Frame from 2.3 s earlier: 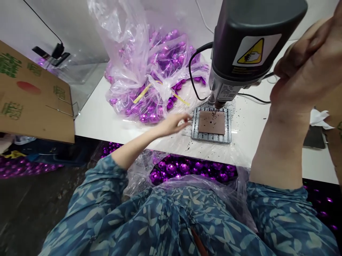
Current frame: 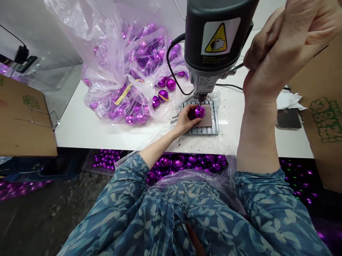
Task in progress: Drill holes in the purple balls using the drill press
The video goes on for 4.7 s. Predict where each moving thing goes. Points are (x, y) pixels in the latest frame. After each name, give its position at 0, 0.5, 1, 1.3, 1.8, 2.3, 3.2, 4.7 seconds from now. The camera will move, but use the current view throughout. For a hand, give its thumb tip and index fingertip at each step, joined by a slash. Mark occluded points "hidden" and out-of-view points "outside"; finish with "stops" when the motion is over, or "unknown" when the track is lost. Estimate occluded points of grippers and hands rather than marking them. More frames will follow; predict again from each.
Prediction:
drill press feed lever: (239, 66) (237, 70) (235, 76) (236, 79) (239, 65) (239, 63) (239, 65) (235, 76)
shiny purple ball: (199, 112) (200, 113) (200, 112) (200, 113) (194, 119) hidden hidden hidden
shiny purple ball: (164, 95) (164, 95) (164, 95) (164, 95) (164, 95) (160, 88) (187, 111) (200, 112)
left hand: (202, 119)/(198, 107) (202, 120)/(198, 108) (202, 120)/(197, 108) (202, 119)/(197, 108) (197, 128)/(194, 119) (170, 97)/(173, 92) (189, 110)/(183, 102) (204, 119)/(197, 108)
right hand: outside/(274, 32) (306, 9)/(256, 63) (262, 78)/(247, 99) (252, 91)/(243, 104) outside/(283, 33) outside/(270, 35) outside/(271, 33) (274, 70)/(257, 95)

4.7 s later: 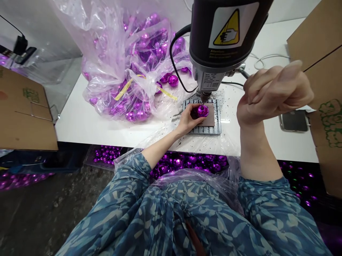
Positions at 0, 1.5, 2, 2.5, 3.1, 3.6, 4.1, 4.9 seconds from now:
drill press feed lever: (244, 73) hidden hidden (250, 59) (252, 60) (247, 66) (244, 75) (249, 62)
shiny purple ball: (173, 81) (173, 81) (173, 84) (188, 112) (200, 111) (203, 110) (202, 111) (198, 115)
left hand: (206, 118)/(200, 106) (175, 102)/(180, 100) (173, 80)/(173, 83) (190, 116)/(186, 105) (204, 117)/(200, 105) (207, 117)/(200, 106) (207, 117)/(200, 106) (204, 122)/(198, 113)

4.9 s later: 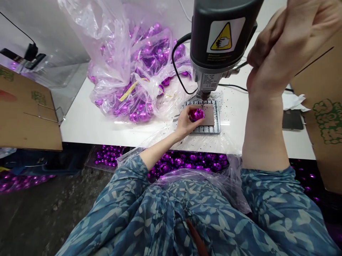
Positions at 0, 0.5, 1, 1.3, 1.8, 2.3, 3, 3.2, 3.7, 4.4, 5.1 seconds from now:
drill press feed lever: (243, 65) (243, 62) (244, 60) (243, 63) (243, 65) (243, 65) (239, 73) (239, 77) (240, 70) (243, 63) (243, 65)
shiny purple ball: hidden hidden hidden (179, 99) (198, 107) (202, 112) (203, 112) (203, 111) (203, 111) hidden hidden
shiny purple ball: hidden hidden hidden hidden hidden (175, 84) (175, 84) (175, 84) (175, 84) (174, 83) (191, 109)
left hand: (205, 122)/(198, 113) (175, 92)/(179, 89) unknown
right hand: outside/(284, 35) outside/(276, 32) outside/(277, 47) outside/(276, 43) outside/(273, 37) outside/(272, 41) (283, 61)/(266, 92) (262, 85)/(249, 98) (290, 25)/(268, 71) outside/(274, 36) outside/(271, 38)

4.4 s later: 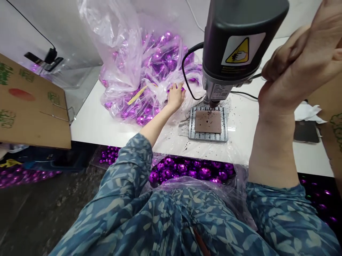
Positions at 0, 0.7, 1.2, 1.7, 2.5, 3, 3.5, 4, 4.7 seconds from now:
drill press feed lever: (256, 76) (257, 78) (257, 79) (253, 84) (250, 89) (258, 76) (259, 74) (258, 76) (260, 76)
shiny purple ball: (181, 90) (199, 116) (210, 118) (211, 118) (211, 119) (205, 165) hidden hidden hidden
shiny purple ball: hidden (185, 87) (185, 87) (185, 87) (185, 87) (185, 87) (184, 84) (190, 107) (207, 116)
left hand: (185, 95)/(186, 89) (199, 117)/(193, 112) (209, 125)/(203, 113) (211, 126)/(206, 114) (212, 125)/(207, 114) (204, 172)/(205, 159) (188, 84)/(186, 86) (189, 107)/(187, 106) (205, 119)/(199, 111)
right hand: outside/(292, 50) outside/(288, 52) (340, 12)/(300, 61) (314, 61)/(283, 97) (265, 106)/(250, 115) outside/(295, 43) outside/(292, 58) (331, 8)/(282, 58) outside/(302, 46)

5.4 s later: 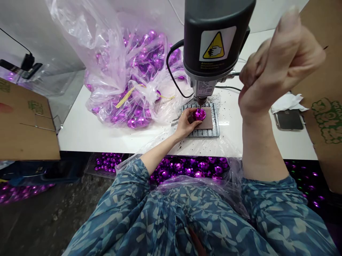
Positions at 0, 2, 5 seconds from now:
drill press feed lever: (236, 74) (241, 63) hidden
left hand: (201, 121)/(197, 111) (167, 99)/(166, 92) unknown
right hand: (300, 11)/(266, 72) outside/(284, 20) unknown

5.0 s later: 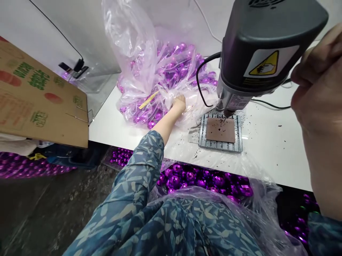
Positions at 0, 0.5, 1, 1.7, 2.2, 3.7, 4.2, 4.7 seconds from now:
drill press feed lever: hidden hidden (283, 84) (283, 84) (276, 96) hidden (284, 84) (285, 85)
shiny purple ball: hidden (187, 109) (210, 123) (221, 126) (221, 126) hidden hidden hidden

